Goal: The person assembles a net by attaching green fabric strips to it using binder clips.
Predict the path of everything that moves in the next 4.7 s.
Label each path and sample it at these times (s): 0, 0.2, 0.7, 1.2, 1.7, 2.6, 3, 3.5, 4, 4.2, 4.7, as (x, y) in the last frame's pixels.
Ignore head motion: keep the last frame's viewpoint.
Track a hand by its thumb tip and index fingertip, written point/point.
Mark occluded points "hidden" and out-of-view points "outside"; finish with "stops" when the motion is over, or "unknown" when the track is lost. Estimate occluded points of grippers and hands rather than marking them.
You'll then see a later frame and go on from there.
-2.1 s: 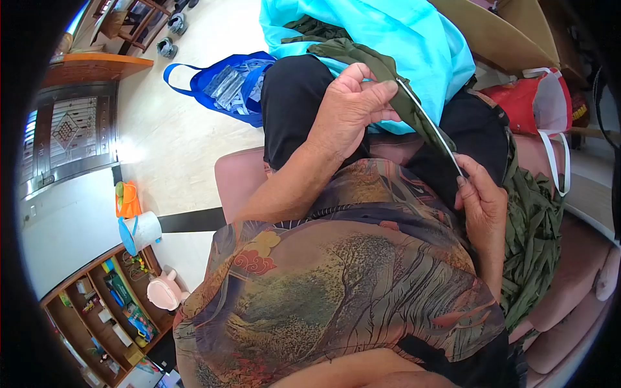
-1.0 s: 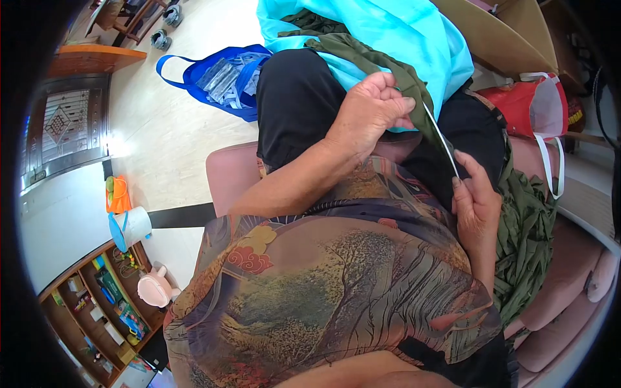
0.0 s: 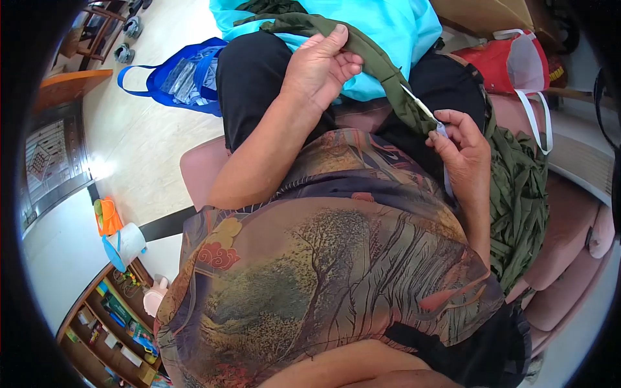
long green fabric strip: (376, 63) (376, 60) (374, 62) (393, 72) (391, 68) (385, 80) (444, 59) (483, 111) (472, 63) (449, 24) (392, 80)
ruffled green fabric bundle: hidden hidden hidden hidden hidden (429, 124) (429, 124) (429, 124) (334, 4) (341, 41) (341, 41)
white elastic band: (444, 155) (444, 156) (445, 150) (440, 172) (433, 170) (422, 166) (428, 173) (428, 173) (404, 18) hidden hidden
left hand: (342, 26)/(348, 34) (338, 27)/(345, 34) (333, 29)/(341, 33) (414, 90)/(409, 99) (390, 60)/(389, 70) (351, 27)/(357, 33) (426, 54)/(419, 68) (420, 20)/(415, 29) outside outside (353, 18)/(369, 30)
right hand: (434, 134)/(437, 117) (433, 132)/(436, 118) (435, 132)/(438, 128) (425, 114)/(427, 124) (413, 113)/(415, 121) (430, 151)/(433, 144) (442, 81)/(436, 69) (579, 131)/(575, 95) (562, 126)/(550, 95) (459, 109)/(453, 103) (412, 119)/(414, 101)

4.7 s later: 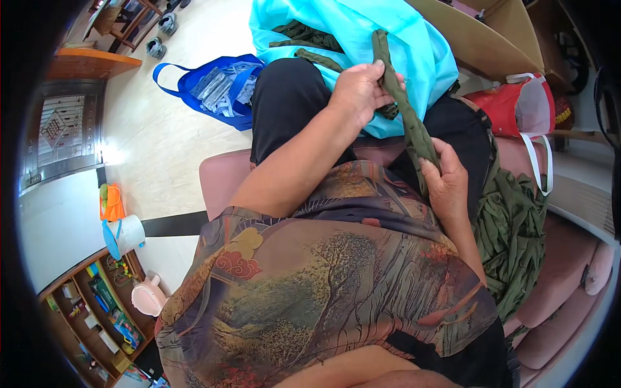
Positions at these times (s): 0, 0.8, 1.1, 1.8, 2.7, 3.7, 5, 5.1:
long green fabric strip: (409, 121) (425, 112) (429, 123) (425, 130) (419, 87) (394, 76) (420, 135) (424, 137)
left hand: (382, 60)/(395, 72) (434, 112)/(434, 128) (410, 73)/(416, 91) (419, 78)/(420, 91) (389, 22)/(394, 28) (353, 13)/(358, 18) (429, 119)/(420, 130) (440, 160)/(428, 170)
right hand: (423, 158)/(426, 142) (437, 155)/(440, 130) (442, 163)/(442, 137) (434, 157)/(437, 133) (427, 126)/(437, 101) (417, 130)/(417, 123) (433, 164)/(433, 138) (438, 177)/(435, 152)

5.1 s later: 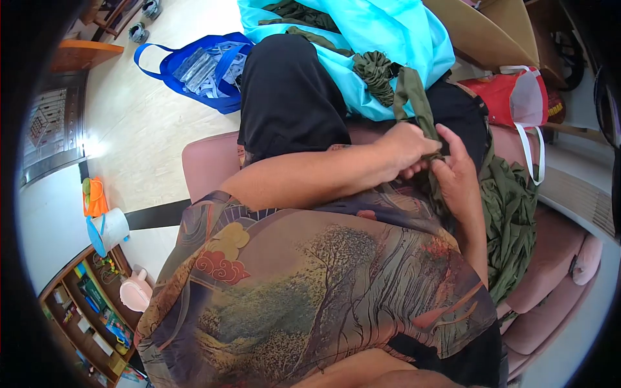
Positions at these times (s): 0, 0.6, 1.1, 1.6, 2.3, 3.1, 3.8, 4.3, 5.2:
long green fabric strip: (425, 121) (437, 135) (459, 131) (437, 112) (411, 136) (416, 155) (402, 134) (412, 132) (406, 124)
ruffled green fabric bundle: (375, 74) (375, 74) (375, 74) (381, 32) (375, 68) stops
left hand: (441, 146)/(428, 155) (442, 132)/(436, 143) (411, 104)/(404, 98) (392, 37)/(388, 28) (407, 95)/(399, 108) (421, 142)/(404, 145) (387, 91)/(388, 100) (386, 87)/(395, 91) (398, 84)/(401, 84)
right hand: (440, 163)/(436, 137) (438, 165)/(446, 132) (466, 150)/(468, 127) (446, 136)/(449, 112) (425, 172)/(425, 149) (425, 175)/(422, 138) (420, 168)/(415, 140) (428, 172)/(428, 140) (419, 147)/(418, 117)

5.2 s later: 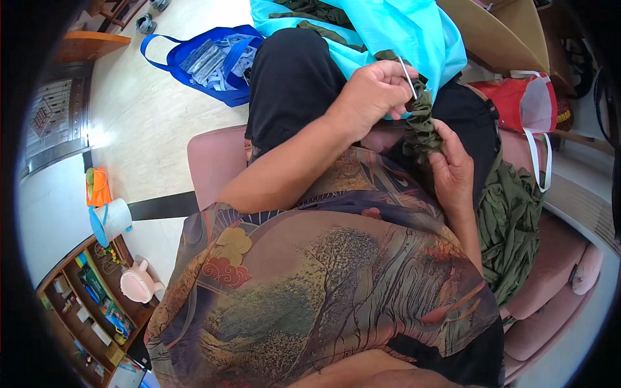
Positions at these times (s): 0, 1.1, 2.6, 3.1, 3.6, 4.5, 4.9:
long green fabric strip: (420, 126) (426, 83) (425, 92) (370, 89) (371, 93) (404, 114) (435, 115)
thin metal threading rod: (408, 78) (387, 24) (394, 43) (304, 15) (297, 30) (300, 70) (268, 100)
white elastic band: hidden hidden hidden hidden hidden (373, 99) (403, 104)
left hand: (414, 86)/(417, 85) outside/(363, 4) outside outside outside (279, 58)/(272, 45) (377, 103)/(381, 95)
right hand: (431, 150)/(432, 120) (450, 147)/(451, 134) (444, 129)/(451, 133) (422, 135)/(425, 140) (366, 90)/(370, 73) (397, 123)/(406, 119) (434, 125)/(435, 109)

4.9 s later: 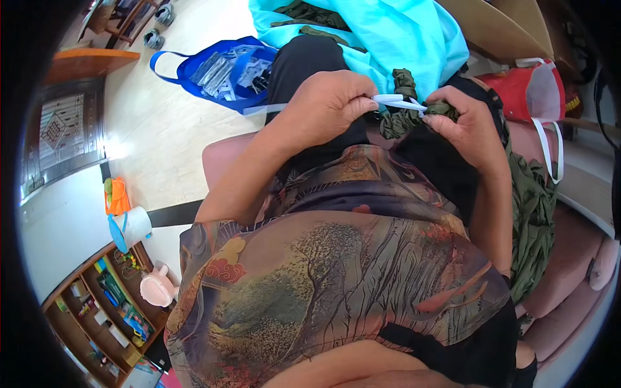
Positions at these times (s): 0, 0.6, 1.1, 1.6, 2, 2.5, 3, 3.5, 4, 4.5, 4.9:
long green fabric strip: (432, 110) (490, 148) (495, 115) (507, 91) (502, 174) (479, 178) (484, 177) (452, 155) (463, 146) (489, 138) (494, 134)
ruffled green fabric bundle: (398, 123) (398, 123) (456, 156) (470, 167) hidden hidden hidden (486, 225) (486, 225) (486, 225) (471, 204)
thin metal threading rod: (267, 109) (342, 122) (415, 142) (414, 140) hidden hidden hidden hidden hidden (473, 188) (432, 163)
white elastic band: (398, 102) (458, 119) (470, 77) (475, 99) (479, 189) (492, 191) (477, 191) (484, 173) (448, 160) (482, 180) (476, 169)
left hand: (371, 103)/(374, 95) (458, 114)/(454, 114) (488, 112)/(487, 97) (493, 85)/(485, 84) (486, 178)/(525, 172) (481, 184)/(491, 174) (477, 186)/(483, 177) (449, 149)/(452, 141) (437, 143)/(437, 132) (455, 189)/(454, 179) (489, 141)/(487, 132)
right hand: (431, 120)/(431, 104) (507, 170)/(507, 107) (544, 116)/(535, 82) (497, 126)/(491, 113) (493, 191)/(497, 180) (501, 207)/(502, 201) (493, 194)/(493, 189) (498, 191)/(498, 196) (481, 163)/(480, 168) (502, 153)/(494, 155) (496, 156)/(489, 156)

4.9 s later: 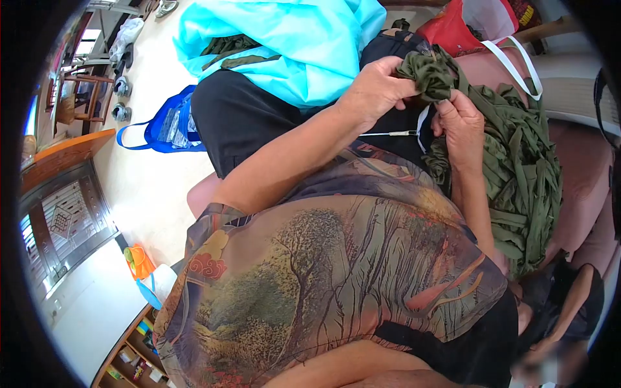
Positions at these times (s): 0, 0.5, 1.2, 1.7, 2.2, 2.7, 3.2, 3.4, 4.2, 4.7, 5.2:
long green fabric strip: (427, 76) (403, 86) (366, 135) (389, 141) (388, 145) (392, 149) (378, 147) (369, 144) (387, 146) (383, 148) (388, 146)
ruffled green fabric bundle: (437, 160) (441, 164) (463, 163) (446, 159) (449, 170) (447, 172) (452, 163) (466, 159) (453, 163) (450, 166) (458, 159)
white elastic band: (423, 121) (426, 108) (426, 108) (424, 115) (423, 122) (427, 127) (425, 120) (432, 121) (430, 121) (433, 121) (445, 121)
left hand: (421, 86)/(420, 77) (380, 90)/(382, 59) (390, 111)/(388, 112) (421, 112)/(422, 126) (421, 120)/(419, 123) (422, 127)/(421, 125) (393, 127)/(404, 127) (387, 123)/(394, 124) (410, 126)/(418, 123) (429, 123)/(423, 127) (427, 120)/(420, 125)
right hand: (439, 98)/(433, 102) (440, 100)/(434, 104) (465, 111)/(460, 114) (437, 114)/(439, 111) (437, 124)/(440, 118) (434, 122)/(437, 129) (451, 113)/(449, 120) (475, 116)/(473, 124) (453, 111)/(452, 122) (439, 110)/(443, 124) (500, 195)/(497, 204)

